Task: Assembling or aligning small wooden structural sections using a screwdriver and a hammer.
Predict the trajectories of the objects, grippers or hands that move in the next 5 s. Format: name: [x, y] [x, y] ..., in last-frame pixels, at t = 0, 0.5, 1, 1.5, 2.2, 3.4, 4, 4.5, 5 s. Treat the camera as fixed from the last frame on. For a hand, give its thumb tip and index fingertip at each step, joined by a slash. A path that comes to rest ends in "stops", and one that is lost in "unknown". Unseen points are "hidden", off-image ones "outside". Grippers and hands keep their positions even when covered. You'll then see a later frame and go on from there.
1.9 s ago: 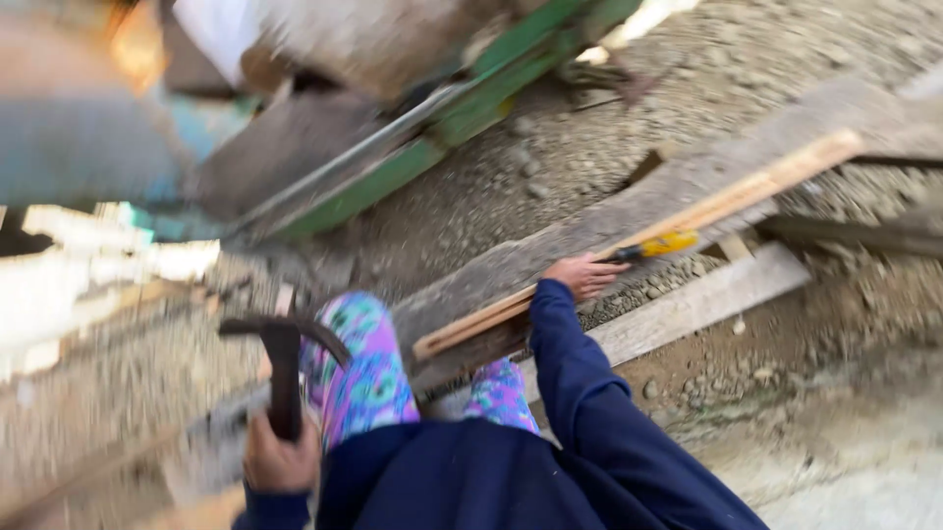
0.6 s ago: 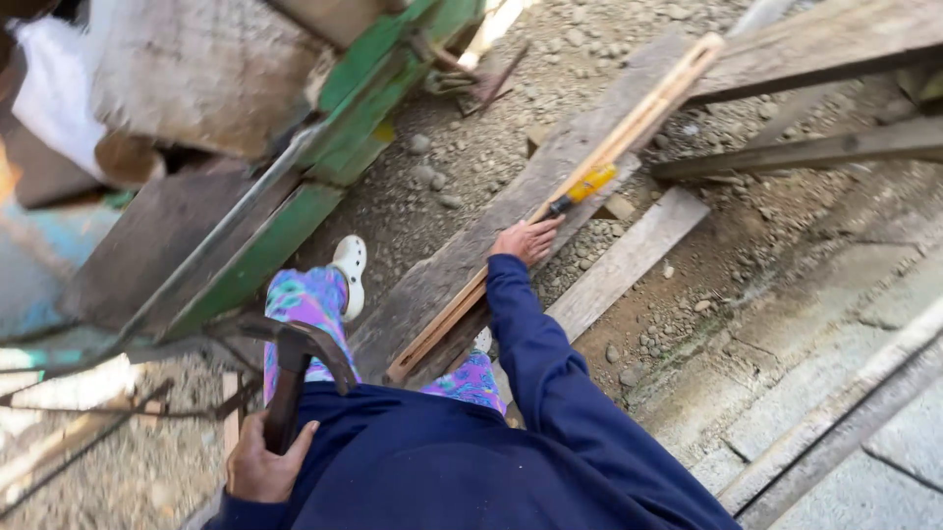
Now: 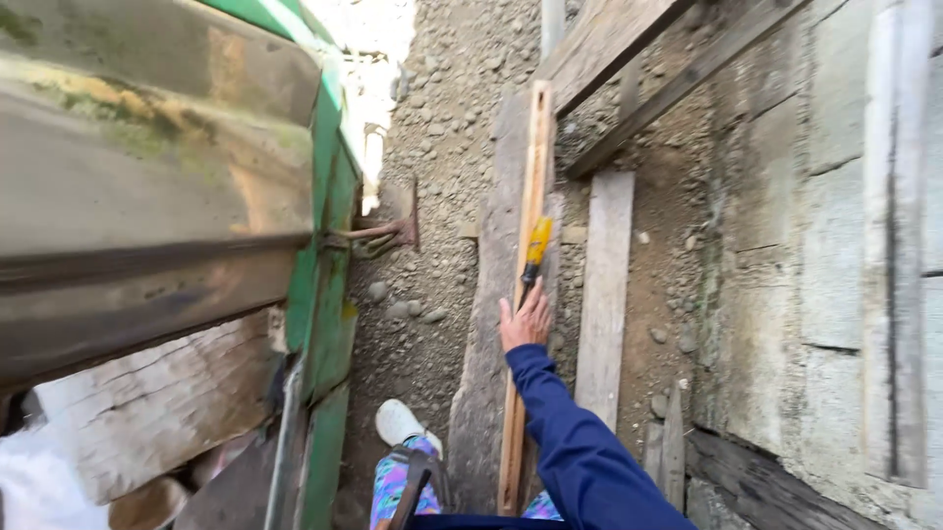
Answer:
claw hammer: [411, 493] [388, 486] [473, 277] [529, 232] [513, 236] [476, 324] [467, 356] [481, 380] [475, 407]
yellow-handled screwdriver: [533, 262] [533, 262] [533, 262] [533, 262] [530, 262] [492, 378] [484, 416] [490, 460] [535, 475]
long grooved light wooden strip: [526, 265] [526, 265] [526, 265] [526, 265] [526, 265] [504, 368] [515, 417] outside outside
left hand: [428, 525]/[416, 495] [401, 494]/[389, 477] [493, 309]/[471, 300] [542, 266]/[515, 252] [527, 268]/[503, 258] [497, 330]/[491, 325] [488, 363]/[479, 354] [508, 386]/[499, 363] [496, 415]/[477, 396]
right hand: [504, 297]/[547, 277] [493, 285]/[539, 262] [510, 287]/[544, 264] [577, 420]/[591, 391] [611, 509]/[621, 489] [478, 427]/[516, 391] [495, 425]/[529, 394] [536, 390]/[515, 356] [576, 391]/[574, 374]

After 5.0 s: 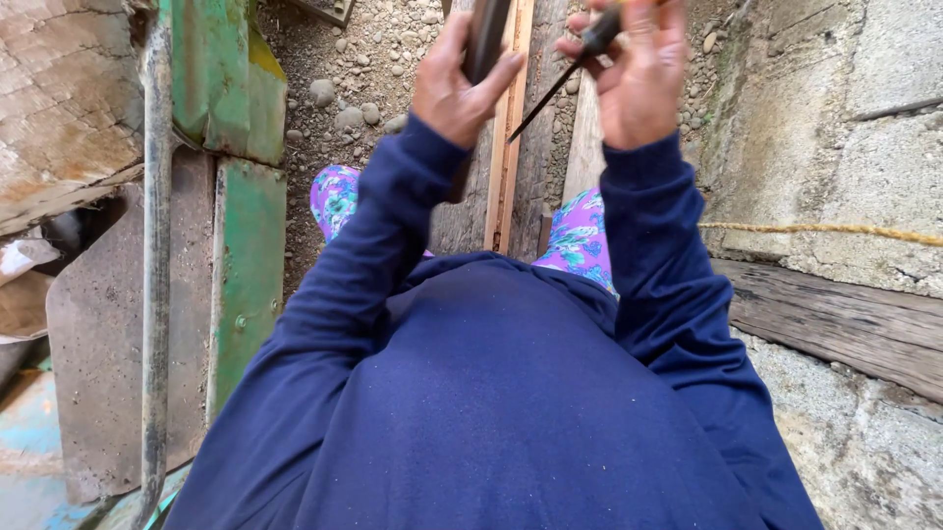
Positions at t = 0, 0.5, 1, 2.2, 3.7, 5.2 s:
claw hammer: [483, 47] [434, 227] [453, 233] [452, 236] [449, 227] outside
yellow-handled screwdriver: [606, 26] [638, 76] [607, 115] [589, 46] [553, 17] [546, 12]
left hand: [516, 58]/[486, 30] [424, 260]/[412, 242] [440, 267]/[431, 249] [440, 263]/[425, 249] [442, 254]/[425, 245] [515, 20]/outside
right hand: outside [617, 69]/[657, 51] [582, 111]/[621, 94] [564, 54]/[585, 14] [538, 22]/[542, 6] [532, 27]/outside

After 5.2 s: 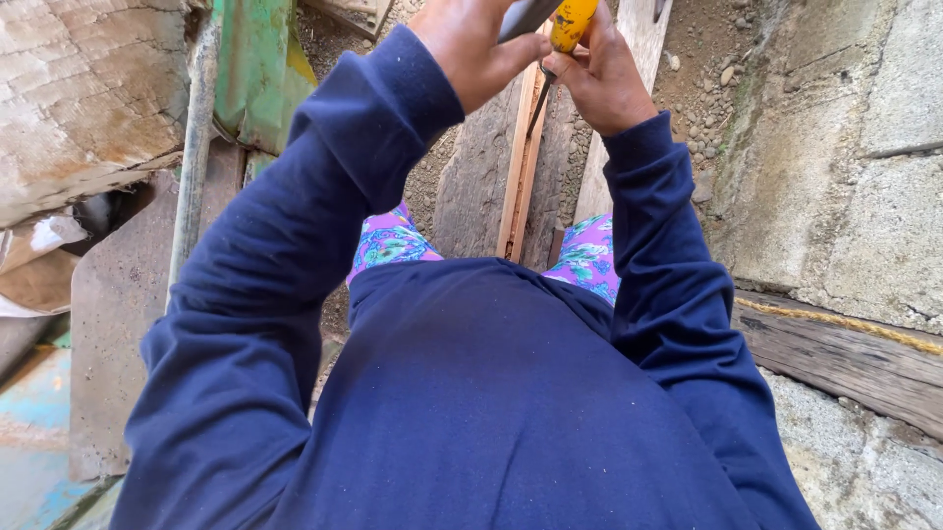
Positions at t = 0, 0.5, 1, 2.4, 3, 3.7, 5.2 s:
claw hammer: [519, 18] [531, 17] hidden [433, 221] [447, 235] [417, 246] [417, 246]
yellow-handled screwdriver: [563, 41] [565, 34] [567, 37] [570, 183] [497, 213] [388, 186] [469, 147]
left hand: [535, 47]/[531, 4] [555, 39]/[546, 8] unknown
right hand: [549, 54]/[560, 5] [551, 47]/[563, 8] [551, 50]/[560, 13] [544, 185]/[561, 165] [502, 210]/[481, 188] [601, 77]/[577, 26] [515, 198]/[539, 190]

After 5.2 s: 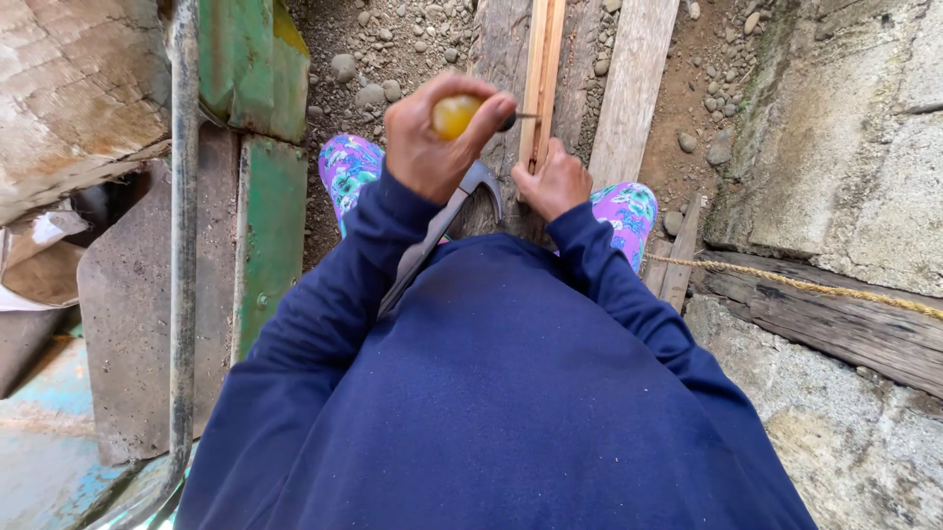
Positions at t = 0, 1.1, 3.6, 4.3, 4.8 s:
claw hammer: [438, 228] [438, 228] [388, 161] [315, 90] [359, 164]
yellow-handled screwdriver: [469, 116] [575, 55] [415, 65] outside outside
long grooved light wooden strip: [544, 59] [535, 36] outside outside outside
left hand: [502, 99]/[491, 91] [423, 38]/[422, 8] [407, 162]/[406, 179] [333, 137]/[334, 144] [378, 210]/[374, 203]
right hand: [518, 168]/[545, 158] [534, 74]/[542, 60] [474, 84]/[480, 89] outside outside

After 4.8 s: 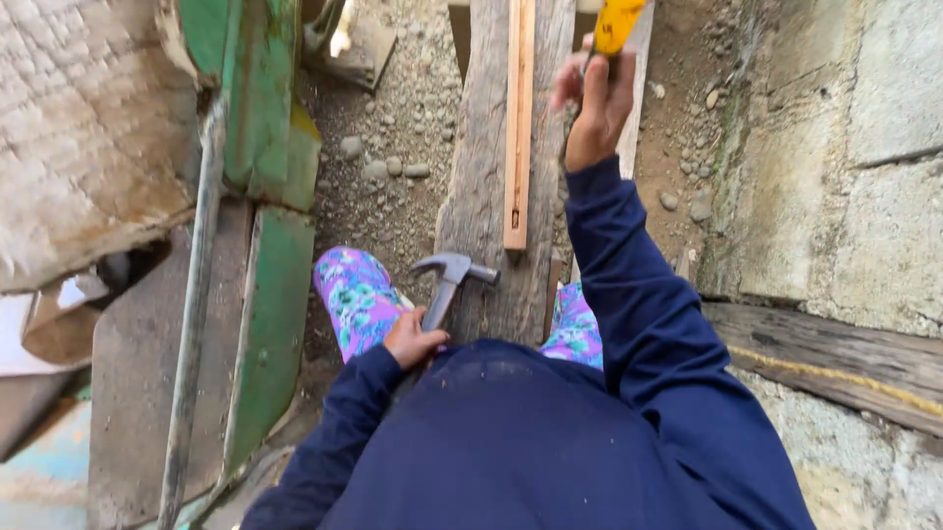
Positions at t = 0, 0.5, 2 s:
yellow-handled screwdriver: [607, 47] [559, 100] [553, 106]
right hand: [606, 61]/[589, 41] [551, 120]/[549, 91] [509, 118]/[554, 93]

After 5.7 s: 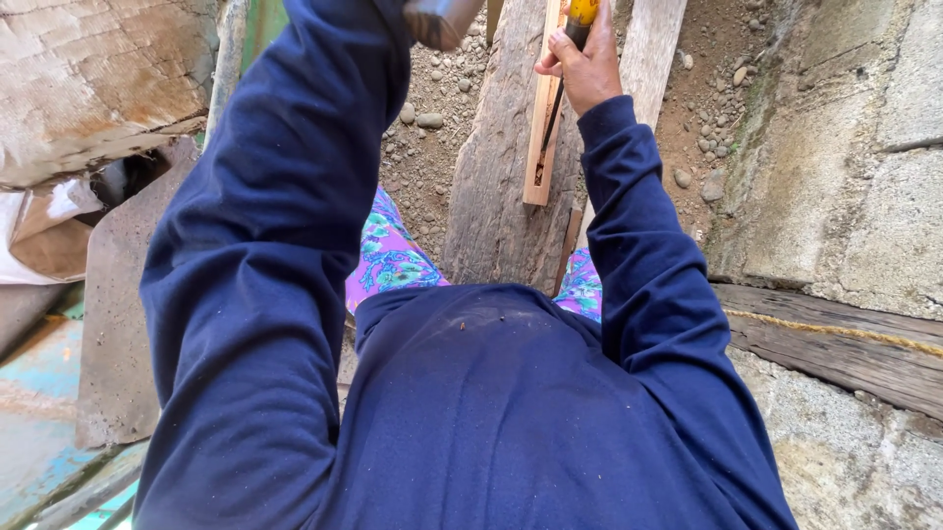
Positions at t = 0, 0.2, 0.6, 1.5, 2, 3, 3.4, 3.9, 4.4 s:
claw hammer: hidden [487, 36] [412, 144] [428, 233] [425, 238] [423, 235] [422, 233] [425, 237] [449, 135]
yellow-handled screwdriver: [579, 21] [576, 32] [590, 71] [548, 242] [557, 198] [533, 236] [531, 237] [541, 224] [562, 50]
right hand: [555, 31]/[572, 2] [553, 43]/[580, 5] [560, 76]/[575, 55] [525, 235]/[530, 224] [534, 186]/[540, 175] [515, 221]/[516, 213] [514, 221]/[514, 213] [527, 209]/[524, 200] [535, 69]/[539, 56]

